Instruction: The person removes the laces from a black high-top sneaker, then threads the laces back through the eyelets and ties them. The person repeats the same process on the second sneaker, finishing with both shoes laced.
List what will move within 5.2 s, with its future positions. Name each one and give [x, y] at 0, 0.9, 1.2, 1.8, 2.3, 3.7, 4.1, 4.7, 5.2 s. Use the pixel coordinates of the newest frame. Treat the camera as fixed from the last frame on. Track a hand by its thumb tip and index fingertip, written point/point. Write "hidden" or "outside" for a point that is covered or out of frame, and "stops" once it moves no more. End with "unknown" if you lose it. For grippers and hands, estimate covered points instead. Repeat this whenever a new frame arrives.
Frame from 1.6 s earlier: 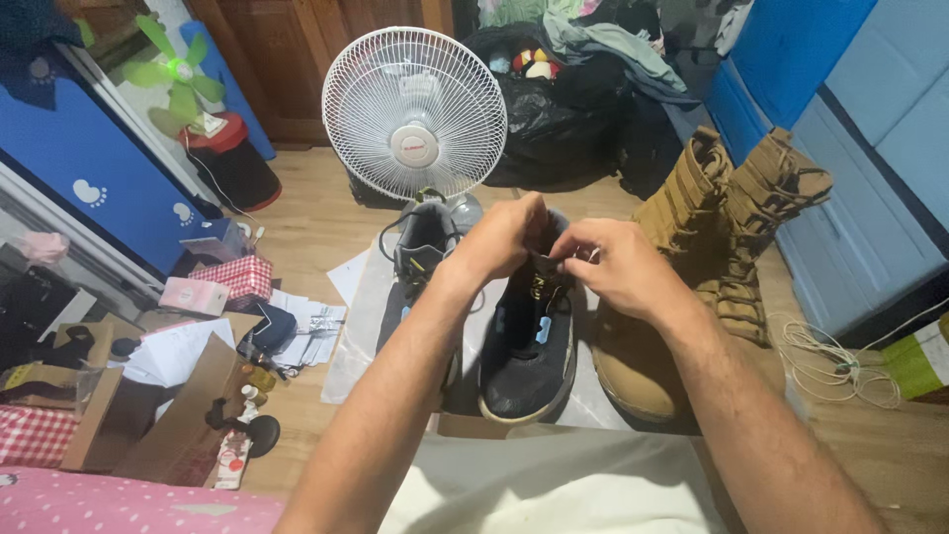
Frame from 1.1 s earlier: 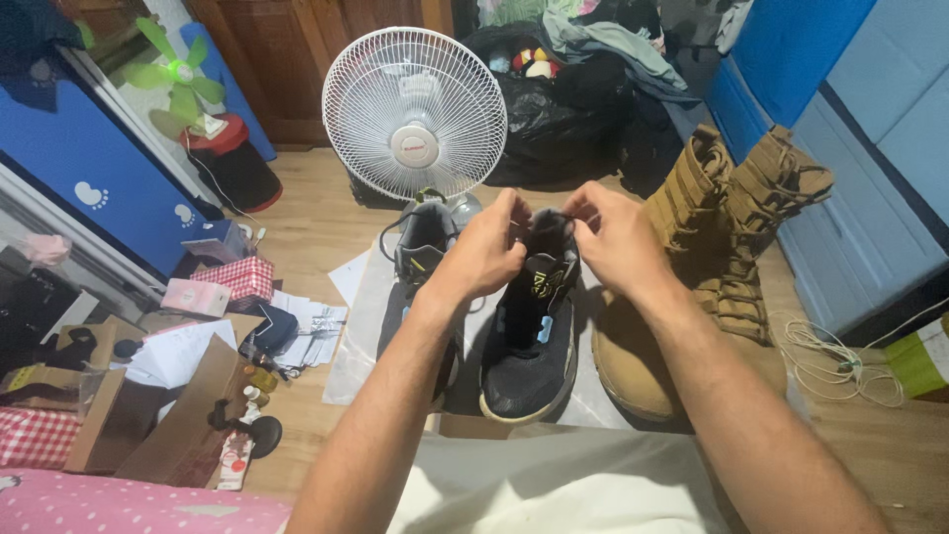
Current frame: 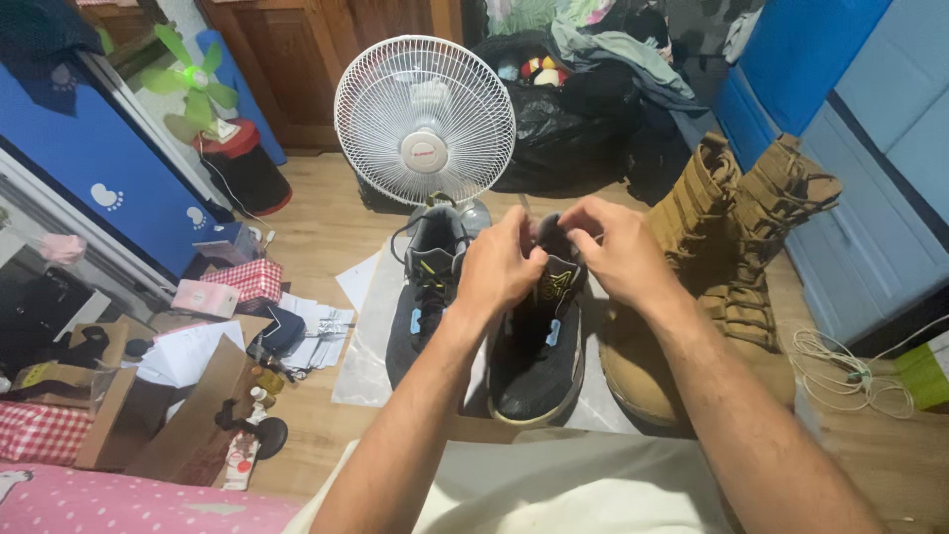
black sneaker with yellow 34 logo: [537, 338] [540, 330] [540, 330] [539, 331] hidden [429, 313] stops
black sneaker with yellow triangular logo: [427, 304] [427, 304] [427, 304] [428, 311] [422, 284] [560, 346] stops
black shoelace: [430, 295] [430, 295] [430, 295] [427, 293] [406, 268] [559, 322] [557, 329] [573, 307] [553, 330]
left hand: [536, 248]/[528, 230] [523, 268]/[520, 206] [460, 317]/[373, 267] [458, 327]/[377, 272] [462, 304]/[375, 238] [570, 338]/[514, 285] [539, 282]/[525, 241] [518, 304]/[508, 310] [532, 306]/[523, 274]
right hand: [572, 233]/[563, 220] [559, 287]/[594, 229] [543, 302]/[586, 240] [555, 290]/[584, 271] [468, 278]/[473, 249] [589, 338]/[605, 302] [601, 300]/[605, 272] [752, 256]/[770, 239] [569, 308]/[570, 294]

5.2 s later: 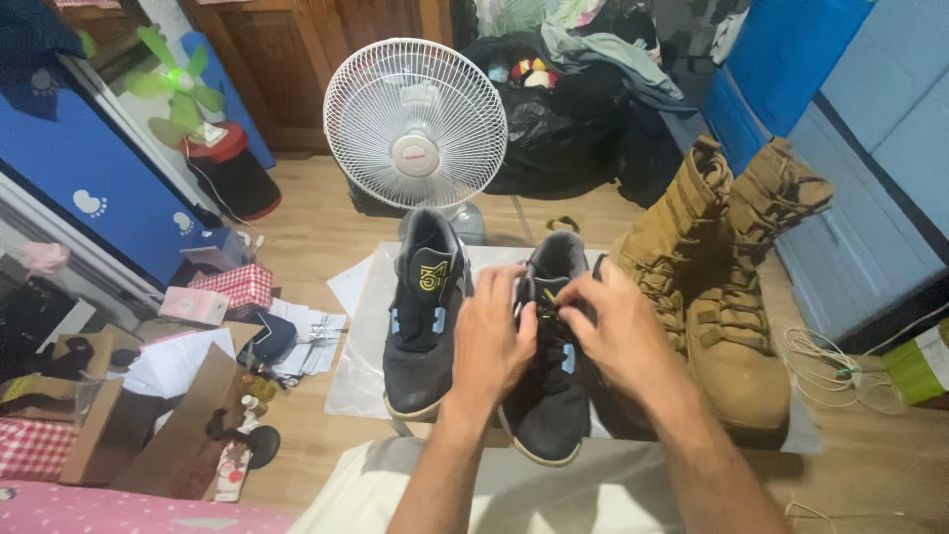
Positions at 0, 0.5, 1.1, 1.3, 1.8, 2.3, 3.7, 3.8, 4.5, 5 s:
black shoelace: [550, 332] [547, 330] [543, 322] [558, 317] [549, 325] [579, 300] [578, 333] [578, 333] [574, 313] [542, 315]
left hand: [528, 309]/[519, 277] [532, 311]/[521, 278] [530, 299]/[528, 280] [521, 298]/[517, 280] [534, 308]/[526, 283] [532, 304]/[521, 280] [567, 313]/[556, 301] [565, 319]/[554, 303] [574, 309]/[569, 300] [506, 294]/[505, 285]
right hand: [565, 310]/[566, 296] [558, 319]/[565, 309] [545, 306]/[552, 301] [594, 292]/[589, 291] [543, 300]/[549, 284] [670, 243]/[672, 243] [580, 267]/[577, 249] [561, 245]/[550, 218] [584, 299]/[579, 274] [581, 305]/[587, 281]

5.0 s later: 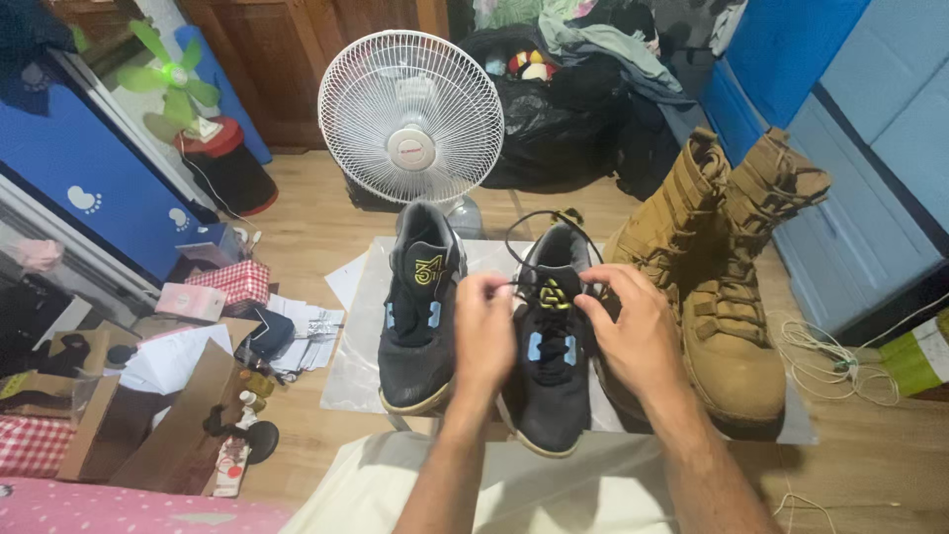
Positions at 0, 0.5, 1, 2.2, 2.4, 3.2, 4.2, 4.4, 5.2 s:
black shoelace: [540, 309] [568, 307] [527, 307] [533, 305] [530, 308] [545, 326] [557, 320] stops
left hand: [504, 288]/[502, 279] [562, 296]/[571, 274] [479, 276]/[483, 266] [493, 263]/[497, 262] [434, 263]/[447, 257] [510, 298]/[500, 306] [554, 318]/[544, 307] [548, 315]/[540, 309] [547, 312]/[542, 309]

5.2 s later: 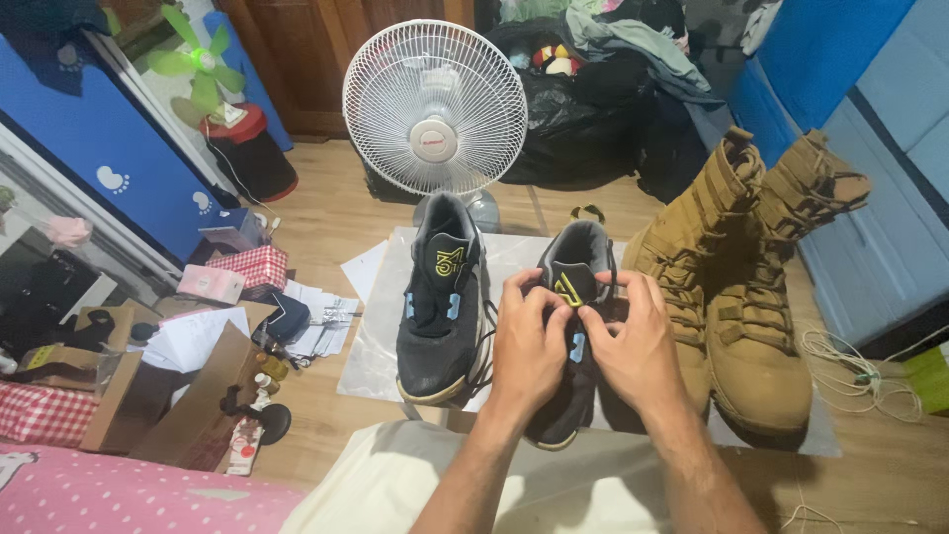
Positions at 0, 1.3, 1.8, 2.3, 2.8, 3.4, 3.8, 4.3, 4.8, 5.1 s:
black shoelace: [574, 322] [582, 319] [531, 322] [576, 323] [531, 309] [480, 341] [529, 319] [474, 339] [562, 331] [563, 329]
left hand: [564, 309]/[559, 306] [583, 322]/[579, 311] [485, 287]/[491, 281] [579, 322]/[581, 308] [499, 281]/[500, 276] [572, 314]/[573, 302] [481, 273]/[478, 268] [557, 333]/[553, 292] [548, 327]/[534, 293] [551, 330]/[539, 295]
right hand: [582, 310]/[601, 277] [596, 315]/[605, 276] [596, 316]/[606, 274] [590, 317]/[600, 273] [591, 321]/[598, 274] [589, 321]/[598, 274] [594, 318]/[601, 272] [563, 316]/[566, 292] [581, 323]/[580, 326] [568, 331]/[572, 320]

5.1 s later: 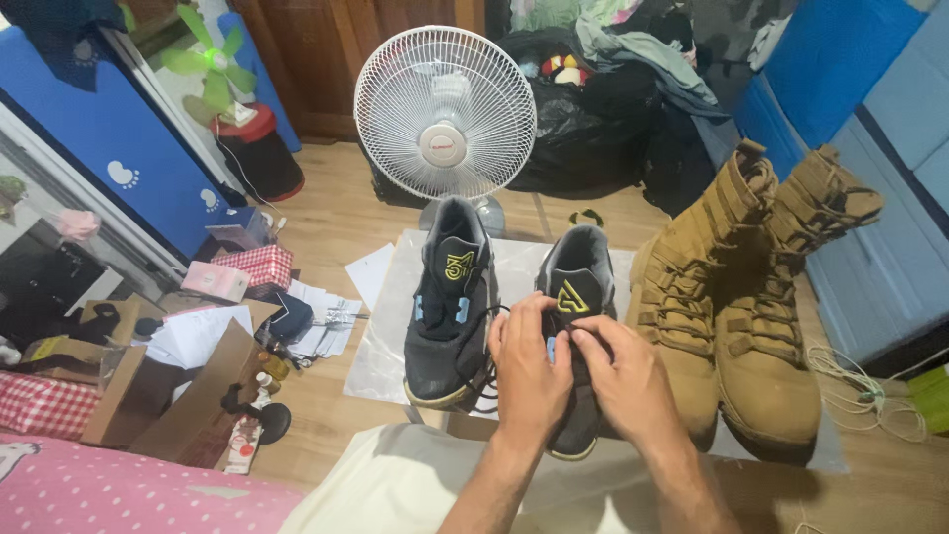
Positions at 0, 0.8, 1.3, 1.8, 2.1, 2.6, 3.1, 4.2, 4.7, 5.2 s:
black shoelace: [572, 335] [593, 343] [597, 353] [580, 333] [576, 342] [608, 343] [662, 336] [596, 346] [598, 363] [570, 357]
left hand: [560, 336]/[549, 300] [563, 321]/[560, 305] [560, 322]/[562, 305] [581, 325]/[587, 307] [567, 332]/[549, 287] [559, 343]/[544, 281] [554, 348]/[550, 286] [555, 349]/[561, 332] [575, 343]/[566, 333] [550, 335]/[545, 335]
right hand: [578, 337]/[581, 326] [610, 381]/[597, 365] [619, 368]/[603, 358] [587, 336]/[576, 311] [574, 325]/[566, 312] [635, 306]/[625, 296] [761, 282]/[750, 267] [642, 256]/[616, 219] [600, 307]/[602, 257] [604, 312]/[606, 274]

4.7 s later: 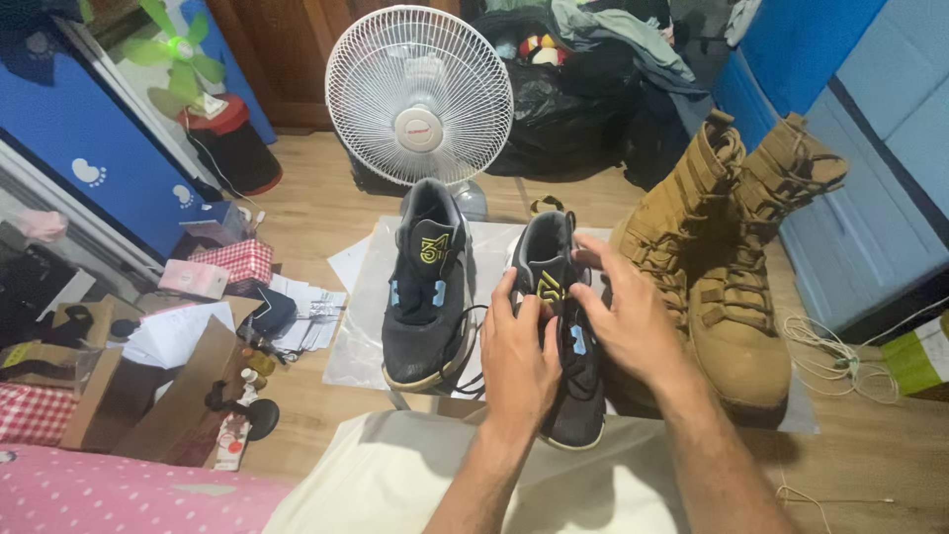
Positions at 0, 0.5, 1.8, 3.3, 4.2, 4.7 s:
black sneaker with yellow triangular logo: [565, 332] [554, 332] [564, 334] [545, 328] [556, 329] [544, 328]
black shoelace: [577, 341] [550, 337] [556, 315] [521, 299] [555, 313] [512, 306]
left hand: [554, 322]/[545, 313] [529, 316]/[524, 316] [559, 324]/[540, 303] [481, 271]/[479, 261] [555, 310]/[560, 300] [450, 280]/[449, 274]
right hand: [578, 286]/[578, 235] [582, 291]/[583, 253] stops

